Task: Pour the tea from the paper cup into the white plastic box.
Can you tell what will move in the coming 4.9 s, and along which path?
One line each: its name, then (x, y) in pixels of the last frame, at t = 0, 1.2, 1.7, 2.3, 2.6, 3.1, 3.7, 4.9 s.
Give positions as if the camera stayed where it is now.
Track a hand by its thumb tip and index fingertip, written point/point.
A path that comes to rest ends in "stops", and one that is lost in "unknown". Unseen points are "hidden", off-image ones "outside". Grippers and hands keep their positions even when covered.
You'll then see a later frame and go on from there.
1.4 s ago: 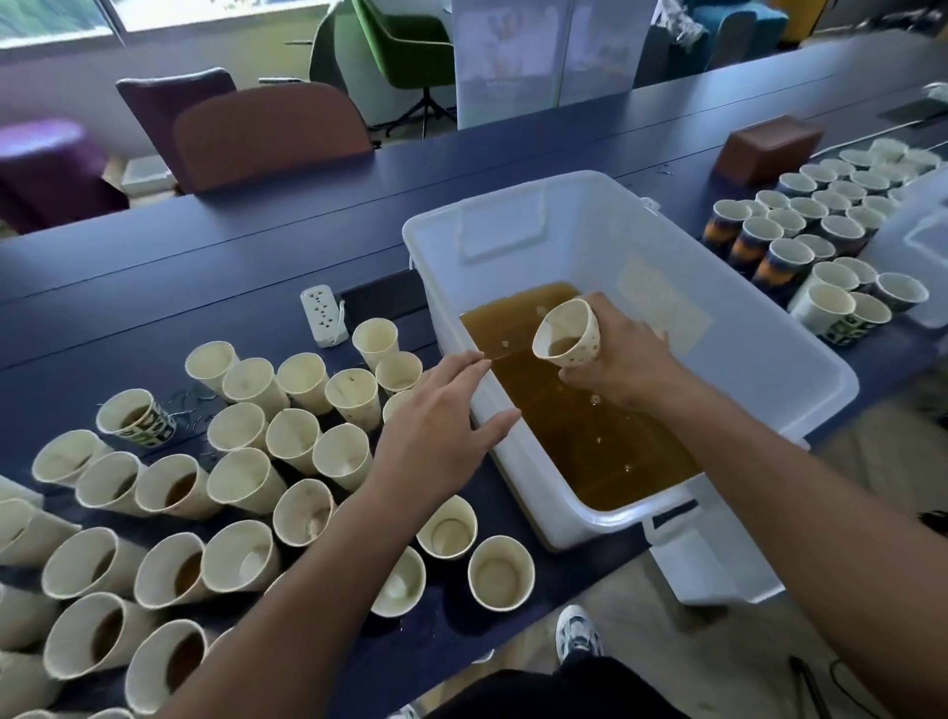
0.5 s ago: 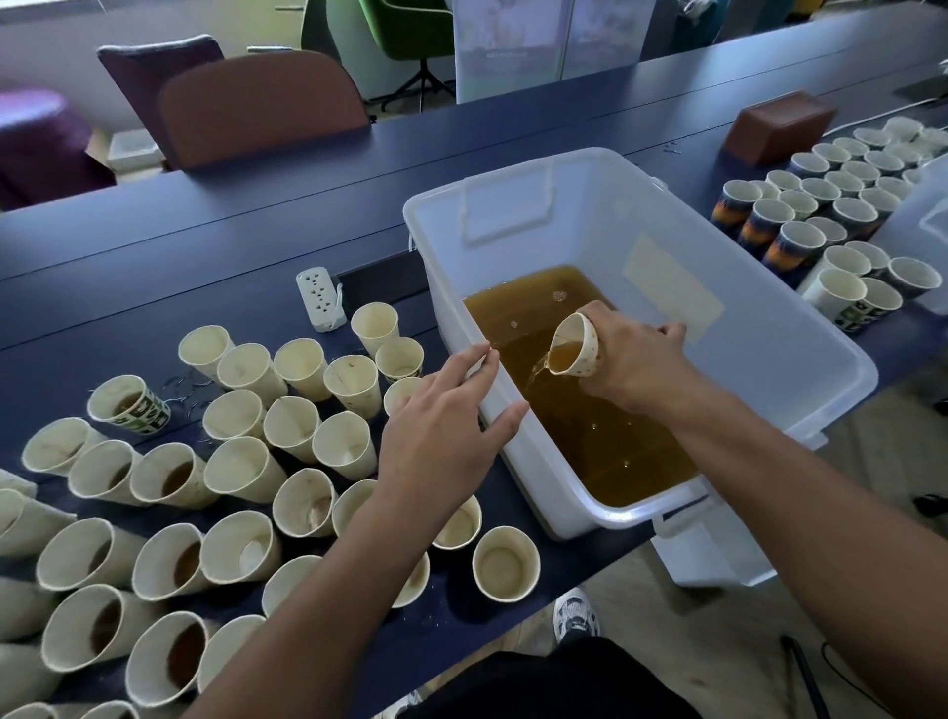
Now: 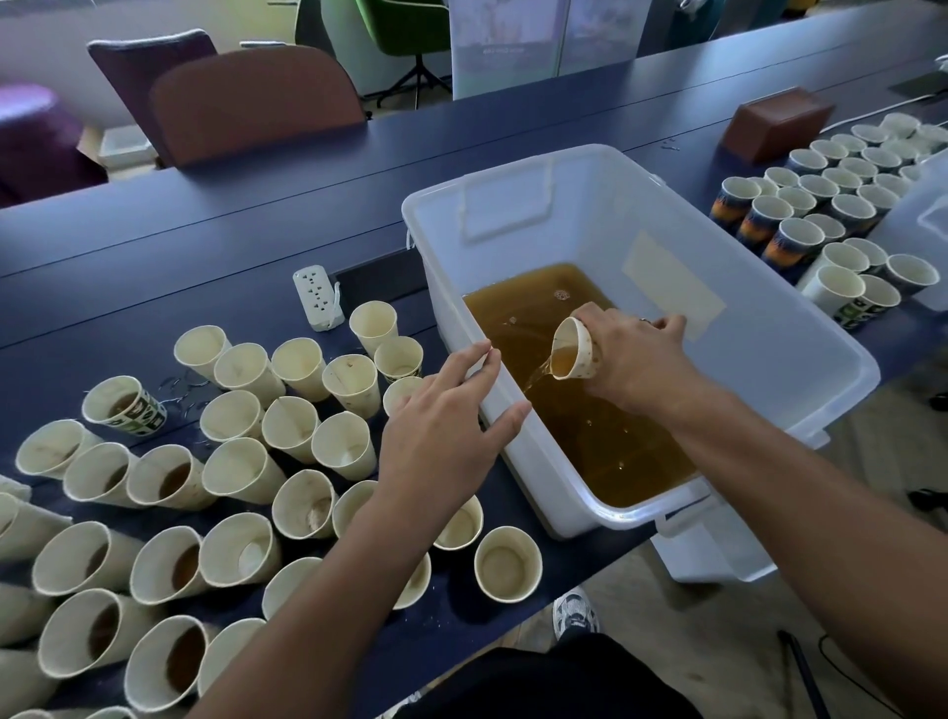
dotted paper cup: (572, 350) (580, 357) (580, 348) (376, 383) (256, 475) (136, 374) (167, 413) hidden
dotted paper cup: (166, 477) (166, 477) (166, 477) (166, 477) (166, 477) (166, 477) (166, 476) (139, 436)
left hand: (526, 394)/(499, 336) (525, 393)/(498, 337) (527, 394)/(500, 337) (405, 457)/(349, 399) (298, 529)/(246, 491) (126, 535)/(120, 518) (133, 488)/(113, 478) (79, 420)/(69, 412)
right hand: (582, 374)/(576, 319) (608, 377)/(582, 316) (592, 378)/(586, 317) (347, 440)/(376, 330) (240, 439)/(250, 428) (143, 338)/(152, 337) (187, 392)/(199, 390) (194, 457)/(192, 415)

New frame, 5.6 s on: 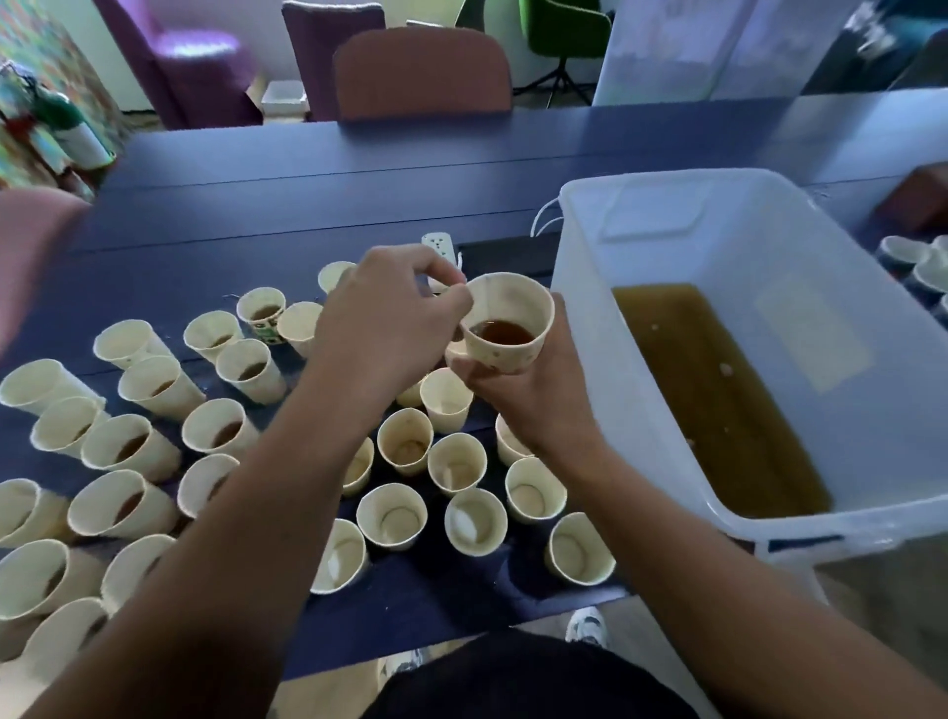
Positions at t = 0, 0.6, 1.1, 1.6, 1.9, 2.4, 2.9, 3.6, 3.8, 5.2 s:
dotted paper cup: (507, 320) (722, 298) (734, 337) (717, 364) (714, 367) (713, 369) (708, 373) (704, 379) (705, 373) (509, 388)
left hand: (464, 286)/(468, 289) (642, 359)/(647, 347) (665, 388)/(639, 333) (672, 385)/(644, 325) (670, 384)/(642, 325) (669, 386)/(640, 328) (669, 385)/(641, 327) (672, 385)/(643, 326) (671, 384)/(641, 328) (447, 363)/(464, 381)
right hand: (448, 366)/(496, 299) (677, 338)/(735, 271) (709, 377)/(747, 318) (702, 407)/(728, 347) (707, 403)/(729, 342) (714, 404)/(731, 344) (717, 400)/(727, 339) (727, 406)/(722, 340) (731, 401)/(725, 335) (504, 449)/(537, 347)

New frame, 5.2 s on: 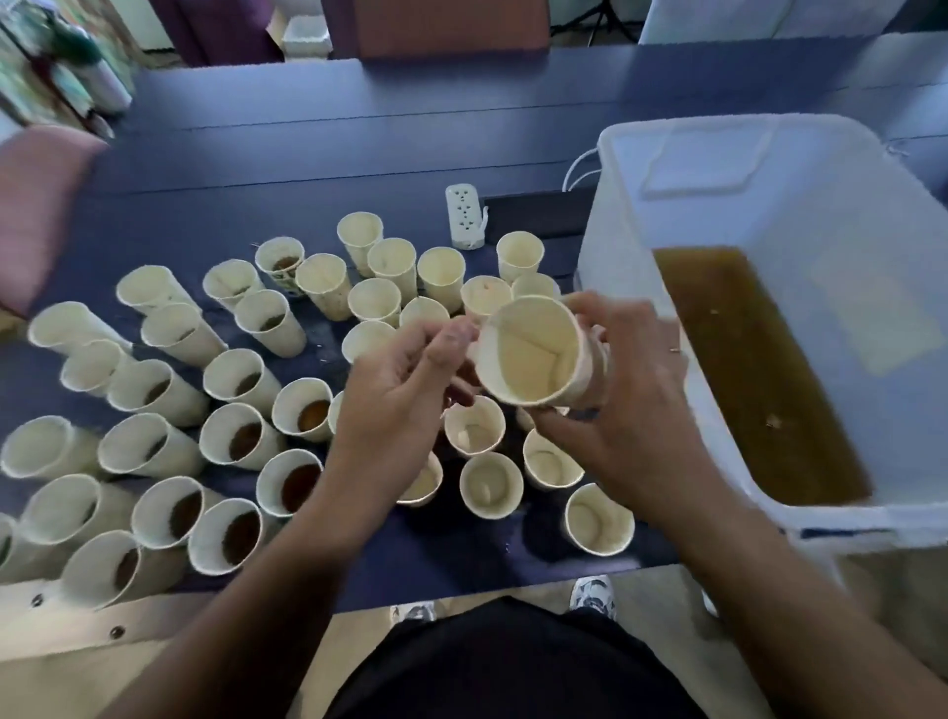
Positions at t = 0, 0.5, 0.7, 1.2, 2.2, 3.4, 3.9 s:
dotted paper cup: (535, 351) (308, 382) (283, 312) (314, 334) stops
dotted paper cup: (305, 409) (305, 409) (305, 409) (305, 409) (284, 381) (775, 285) (770, 316)
left hand: (469, 321)/(486, 341) (269, 379)/(275, 383) (209, 365)/(227, 367) (256, 397)/(251, 385) (243, 371)/(245, 368) (677, 331)/(681, 312) (698, 366)/(683, 311)
right hand: (525, 415)/(568, 307) (310, 342)/(311, 334) (290, 269)/(296, 268) (333, 310)/(339, 323) (362, 381)/(352, 359) (743, 340)/(792, 265) (756, 374)/(790, 311)

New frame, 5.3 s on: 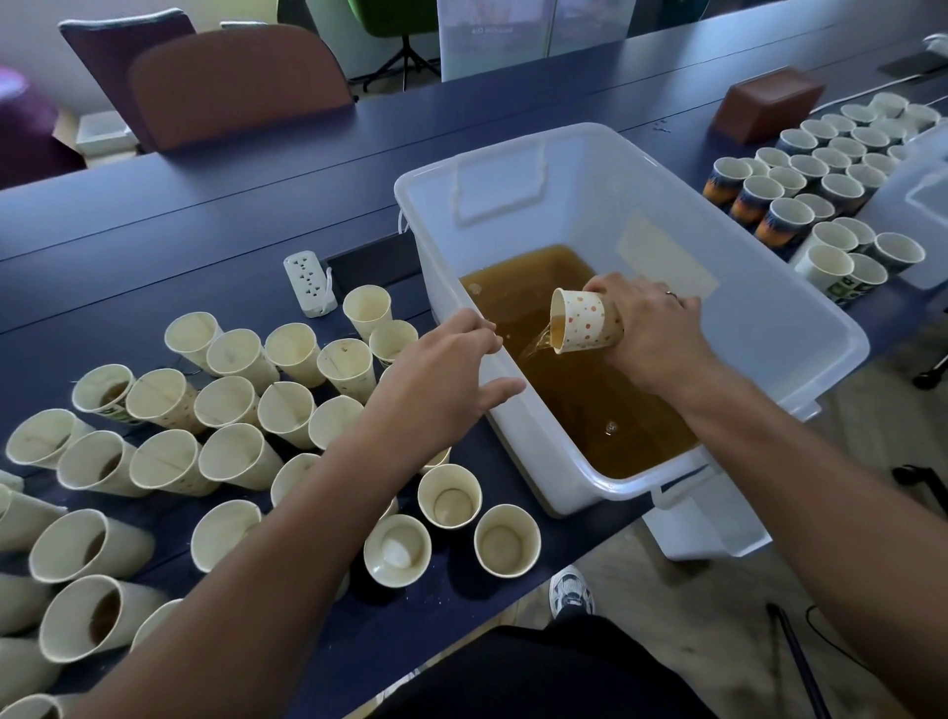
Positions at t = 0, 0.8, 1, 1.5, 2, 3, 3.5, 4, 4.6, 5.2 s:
dotted paper cup: (582, 320) (580, 327) (582, 328) (581, 317) (416, 289) (117, 495) (160, 524) stops
dotted paper cup: (154, 623) (154, 623) (154, 623) (154, 623) (154, 623) (154, 623) (154, 623) (168, 646) (89, 568) (369, 313)
left hand: (525, 377)/(503, 334) (527, 379)/(504, 333) (525, 377)/(503, 332) (523, 371)/(501, 330) (333, 294)/(353, 305) outside (125, 635)/(110, 646) (125, 632)/(128, 639) (56, 550)/(49, 585) (240, 285)/(260, 329)
right hand: (598, 346)/(592, 293) (616, 339)/(588, 281) (616, 338)/(590, 281) (597, 349)/(594, 286) (429, 358)/(443, 243) (115, 458)/(127, 462) (170, 493)/(190, 499) (125, 498)/(131, 490) (194, 564)/(115, 493) (326, 390)/(354, 299)

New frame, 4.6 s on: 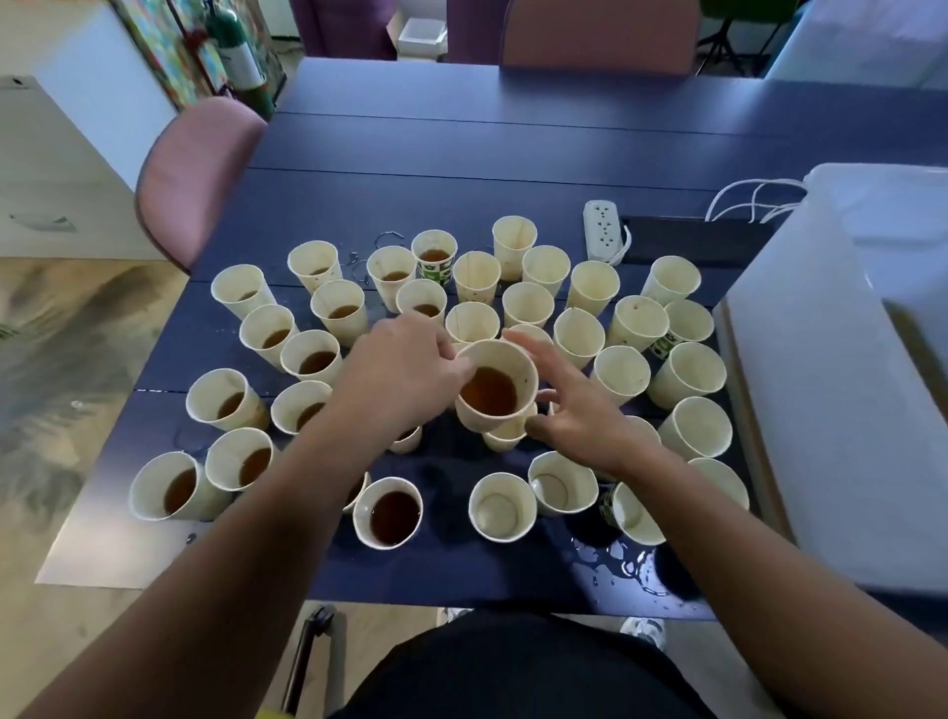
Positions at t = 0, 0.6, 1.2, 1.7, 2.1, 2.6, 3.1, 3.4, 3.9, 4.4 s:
dotted paper cup: (495, 385) (870, 291) outside outside outside outside outside outside outside outside
left hand: (467, 360)/(457, 382) (833, 215)/(796, 262) outside/(944, 344) outside/(927, 326) outside/(931, 327) outside/(925, 332) outside/(924, 333) outside/(924, 332) outside/(925, 334) outside/(925, 319)
right hand: (519, 424)/(501, 338) (781, 342)/(843, 271) outside outside outside outside outside outside outside outside

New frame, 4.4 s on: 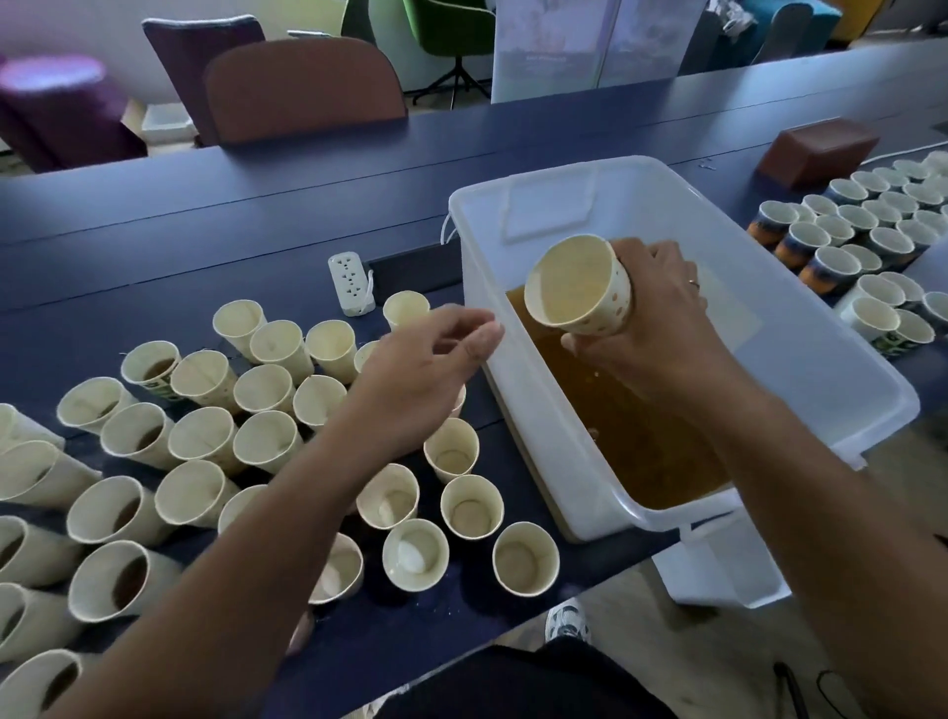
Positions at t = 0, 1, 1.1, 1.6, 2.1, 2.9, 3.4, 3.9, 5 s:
dotted paper cup: (579, 285) (131, 577) (152, 573) (192, 589) (190, 572) stops
white paper cup: hidden outside outside outside outside (32, 690) (332, 465) (626, 316) (654, 345)
left hand: (495, 325)/(499, 321) (21, 598)/(34, 608) (8, 606)/(18, 612) (73, 656)/(75, 630) (109, 656)/(115, 669) (64, 629)/(32, 668) (282, 418)/(267, 478) (512, 394)/(510, 378) (573, 400)/(541, 345)
right hand: (564, 335)/(594, 250) (130, 538)/(137, 531) (150, 538)/(157, 531) (173, 556)/(169, 551) (173, 566)/(161, 538) (214, 665)/(120, 591) (311, 521)/(341, 427) (577, 372)/(624, 288) (657, 375)/(661, 317)

